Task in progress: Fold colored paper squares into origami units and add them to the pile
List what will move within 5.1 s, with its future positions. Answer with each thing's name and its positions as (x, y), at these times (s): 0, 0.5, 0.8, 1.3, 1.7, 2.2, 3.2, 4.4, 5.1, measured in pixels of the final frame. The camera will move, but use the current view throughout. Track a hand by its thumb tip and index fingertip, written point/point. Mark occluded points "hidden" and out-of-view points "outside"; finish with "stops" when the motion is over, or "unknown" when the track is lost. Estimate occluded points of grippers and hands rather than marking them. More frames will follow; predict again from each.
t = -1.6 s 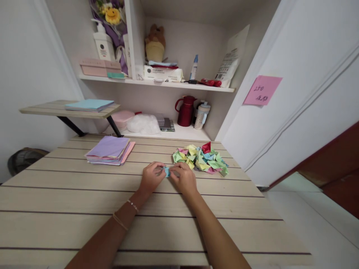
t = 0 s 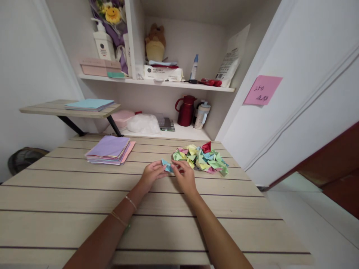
light blue origami unit: (167, 166) (163, 162) (174, 156) (185, 153) stops
purple paper square: (109, 146) (109, 146) (109, 146) (109, 146) (109, 146) (113, 145) (167, 160) (171, 158) (162, 162)
left hand: (166, 167)/(165, 163) (162, 164)/(161, 160) (161, 162)/(160, 158) (123, 156)/(117, 151) (116, 156)/(115, 157) (117, 152)/(112, 155) (148, 159)/(153, 161) (162, 169)/(161, 161) (160, 164)/(158, 159)
right hand: (174, 167)/(172, 163) (173, 172)/(169, 165) (180, 165)/(178, 163) (186, 163)/(189, 155) (185, 163)/(187, 157) (186, 163)/(188, 156) (177, 171)/(174, 161) (175, 168)/(175, 167) (168, 177)/(165, 164)

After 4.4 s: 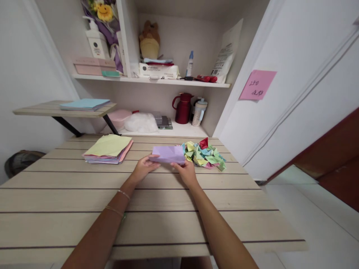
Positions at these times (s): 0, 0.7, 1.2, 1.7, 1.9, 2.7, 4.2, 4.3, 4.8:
purple paper square: (168, 155) (159, 158) (164, 158) (161, 150) (157, 152) (166, 160) (162, 162) (161, 163) (165, 174)
left hand: (160, 166)/(159, 158) (157, 161)/(155, 156) (166, 169)/(164, 166) (157, 159)/(156, 158) (157, 161)/(156, 158) (153, 160)/(159, 158) (165, 164)/(162, 159) (165, 164)/(162, 160) (162, 177)/(167, 164)
right hand: (172, 164)/(172, 163) (166, 173)/(163, 161) (172, 163)/(174, 159) (173, 162)/(172, 159) (172, 163)/(178, 151) (166, 173)/(170, 154) (167, 170)/(170, 164) (167, 170)/(170, 165) (169, 173)/(167, 156)

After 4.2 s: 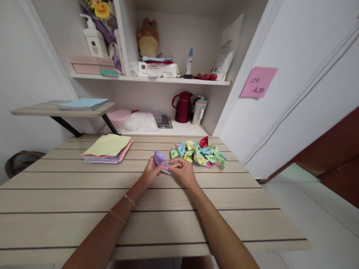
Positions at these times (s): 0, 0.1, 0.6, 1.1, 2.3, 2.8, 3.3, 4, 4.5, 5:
purple paper square: (162, 161) (160, 162) (165, 174) (167, 166) (167, 165) (165, 162) (160, 166) (165, 175) (164, 166) (169, 169)
left hand: (165, 163)/(162, 159) (165, 163)/(162, 160) (161, 176)/(167, 163) (166, 173)/(166, 158) (163, 165)/(162, 161) (163, 163)/(163, 161) (161, 165)/(162, 161) (165, 168)/(168, 167) (163, 165)/(162, 160) (166, 168)/(163, 160)
right hand: (167, 169)/(170, 164) (167, 170)/(169, 164) (169, 172)/(167, 156) (173, 166)/(173, 163) (174, 161)/(176, 156) (166, 170)/(164, 163) (167, 170)/(164, 170) (169, 167)/(170, 167) (171, 164)/(171, 163) (171, 164)/(172, 163)

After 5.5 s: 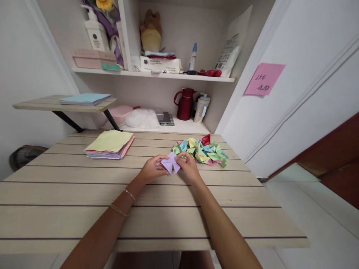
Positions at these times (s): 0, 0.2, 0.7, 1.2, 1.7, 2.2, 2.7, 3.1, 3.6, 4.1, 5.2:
left hand: (170, 174)/(169, 160) (169, 173)/(169, 161) (164, 159)/(161, 157) (166, 160)/(166, 162) (169, 166)/(172, 168) (170, 167)/(172, 168) (170, 168)/(173, 169) (169, 171)/(173, 172) (167, 168)/(171, 167) (171, 173)/(174, 159) (168, 165)/(166, 155)
right hand: (176, 159)/(178, 158) (176, 159)/(175, 158) (167, 170)/(166, 159) (172, 162)/(172, 161) (174, 159)/(174, 162) (174, 159)/(174, 162) (174, 160)/(173, 162) (171, 162)/(172, 163) (172, 164)/(172, 156) (173, 164)/(173, 156) (173, 164)/(168, 157)

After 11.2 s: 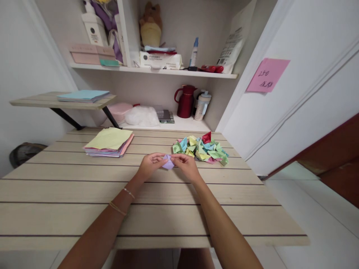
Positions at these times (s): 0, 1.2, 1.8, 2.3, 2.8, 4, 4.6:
purple paper square: (168, 162) (169, 165) (166, 163) (166, 158) (167, 163) (166, 162) (166, 154)
left hand: (167, 162)/(166, 157) (169, 164)/(172, 169) (166, 164)/(167, 161) (164, 158)/(163, 157) (167, 165)/(169, 163) (166, 164)/(165, 153) (168, 160)/(163, 152)

